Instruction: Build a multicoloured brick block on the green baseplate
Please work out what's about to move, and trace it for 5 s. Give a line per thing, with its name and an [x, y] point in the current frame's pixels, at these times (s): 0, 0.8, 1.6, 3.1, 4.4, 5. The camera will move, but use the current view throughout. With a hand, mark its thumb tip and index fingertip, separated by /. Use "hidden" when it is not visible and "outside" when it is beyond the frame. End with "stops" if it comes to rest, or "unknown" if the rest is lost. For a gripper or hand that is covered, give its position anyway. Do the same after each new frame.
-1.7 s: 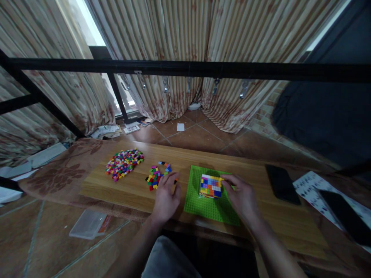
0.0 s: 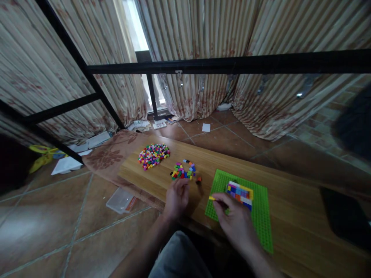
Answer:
small yellow brick: [212, 198] [189, 183] stops
small black brick: [198, 182] [197, 182] [255, 199] [223, 191] hidden [196, 184]
small yellow brick: hidden hidden hidden [227, 192] hidden [198, 184]
left hand: [188, 186]/[191, 183] [167, 176]/[171, 171] [176, 176]/[178, 175] [227, 197]/[227, 193] [196, 185]/[199, 184] [244, 214]/[250, 214]
right hand: [215, 201]/[211, 198] [199, 185]/[194, 184] [251, 202]/[250, 196] [232, 195]/[227, 191] [253, 210]/[249, 203] [244, 211]/[242, 209]

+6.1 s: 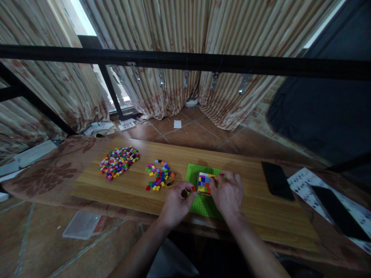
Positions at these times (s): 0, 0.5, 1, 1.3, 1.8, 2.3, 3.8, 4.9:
small red brick: [193, 188] [200, 185] [212, 180] [214, 180] [215, 179] hidden [218, 179] [213, 179]
left hand: [195, 193]/[196, 192] [201, 189]/[203, 187] [212, 183]/[213, 180] [213, 182]/[214, 178] [213, 183]/[214, 177] [208, 182]/[210, 177] [217, 179]/[213, 177] [205, 174]/[205, 167]
right hand: [214, 178]/[214, 182] [217, 177]/[216, 180] [223, 179]/[220, 177] [220, 178]/[216, 176] [218, 178]/[215, 177] [214, 176]/[214, 173] [223, 183]/[220, 180] [213, 181]/[212, 178]

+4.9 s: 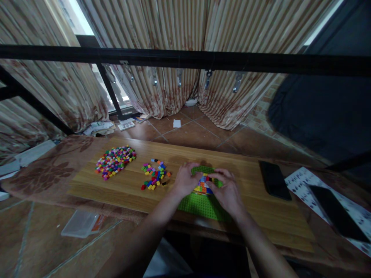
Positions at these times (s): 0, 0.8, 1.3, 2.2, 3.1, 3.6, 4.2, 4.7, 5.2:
small black brick: [164, 184] [164, 184] [164, 184] [164, 184] [170, 202] [189, 197] [209, 181] [217, 180] [228, 186]
small yellow brick: [167, 182] [167, 182] [167, 182] [165, 185] [167, 204] [173, 202] [181, 200] [192, 190] hidden
left hand: [200, 173]/[200, 166] [207, 177]/[208, 176] [207, 176]/[207, 175] [141, 195]/[143, 187] [169, 205]/[171, 207] [176, 204]/[175, 201] [184, 201]/[183, 200] [193, 194]/[197, 191] [209, 181]/[213, 181]
right hand: [208, 180]/[207, 177] [211, 181]/[210, 175] [211, 181]/[211, 175] [168, 195]/[164, 188] [171, 204]/[168, 202] [189, 201]/[189, 192] [213, 182]/[207, 182] [220, 183]/[216, 179] [231, 189]/[228, 186]

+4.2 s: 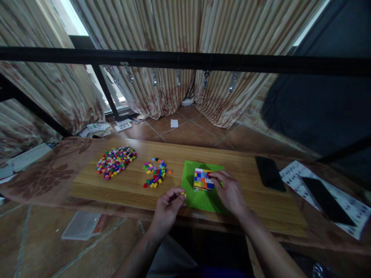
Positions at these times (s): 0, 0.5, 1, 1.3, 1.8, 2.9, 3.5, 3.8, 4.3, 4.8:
small black brick: [209, 177] [217, 175] [228, 180] [227, 181] [227, 183] [226, 186] [200, 190] [199, 191] [209, 179] [205, 175]
small yellow brick: [184, 195] [194, 185] hidden hidden hidden hidden hidden hidden hidden hidden
left hand: [187, 195]/[186, 195] [196, 188]/[198, 186] [210, 177]/[213, 176] [209, 177]/[211, 174] [207, 175]/[207, 167] [204, 168]/[199, 162] [201, 189]/[204, 192] [199, 189]/[203, 190] [196, 186]/[198, 186] [201, 183]/[205, 173]
right hand: [213, 177]/[208, 177] [220, 177]/[216, 174] [231, 182]/[227, 180] [229, 184]/[226, 181] [229, 186]/[226, 182] [228, 189]/[226, 185] [202, 195]/[199, 188] [202, 196]/[198, 188] [211, 183]/[209, 178] [210, 178]/[205, 173]

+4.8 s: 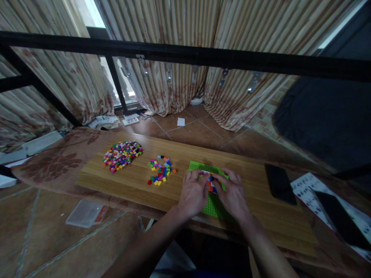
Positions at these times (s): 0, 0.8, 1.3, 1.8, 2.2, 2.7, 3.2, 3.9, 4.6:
left hand: [207, 186]/[211, 176] [209, 185]/[213, 177] [208, 186]/[212, 177] [208, 186]/[212, 177] [189, 186]/[193, 175] [199, 201]/[200, 183] [169, 196]/[173, 188] [152, 184]/[157, 176] [195, 191]/[197, 186]
right hand: [216, 181]/[211, 176] [215, 179]/[215, 171] [215, 177]/[214, 170] [213, 173]/[213, 171] [222, 174]/[220, 172] [221, 183]/[219, 179] [227, 187]/[224, 184] [225, 197]/[224, 195] [208, 204]/[207, 195]

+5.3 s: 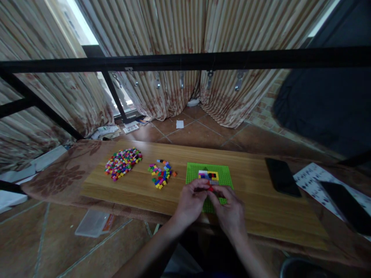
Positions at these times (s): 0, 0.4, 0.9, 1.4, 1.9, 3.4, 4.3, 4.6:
small red brick: [210, 188] [208, 184] [210, 181] [210, 180] stops
small orange brick: [174, 174] [174, 174] [174, 174] [174, 174] [174, 174] [174, 174] [184, 169] [204, 168]
left hand: [206, 193]/[211, 185] [207, 187]/[209, 181] [207, 177]/[211, 172] [206, 178]/[210, 173] [208, 177]/[210, 173] [159, 176]/[159, 172] [185, 173]/[189, 172] [203, 172]/[209, 171]
right hand: [210, 193]/[210, 189] [210, 191]/[208, 189] [213, 181]/[209, 181] [216, 181]/[216, 178] [218, 181]/[216, 179] [242, 193]/[243, 192] [239, 191]/[239, 191] [239, 191]/[238, 192]

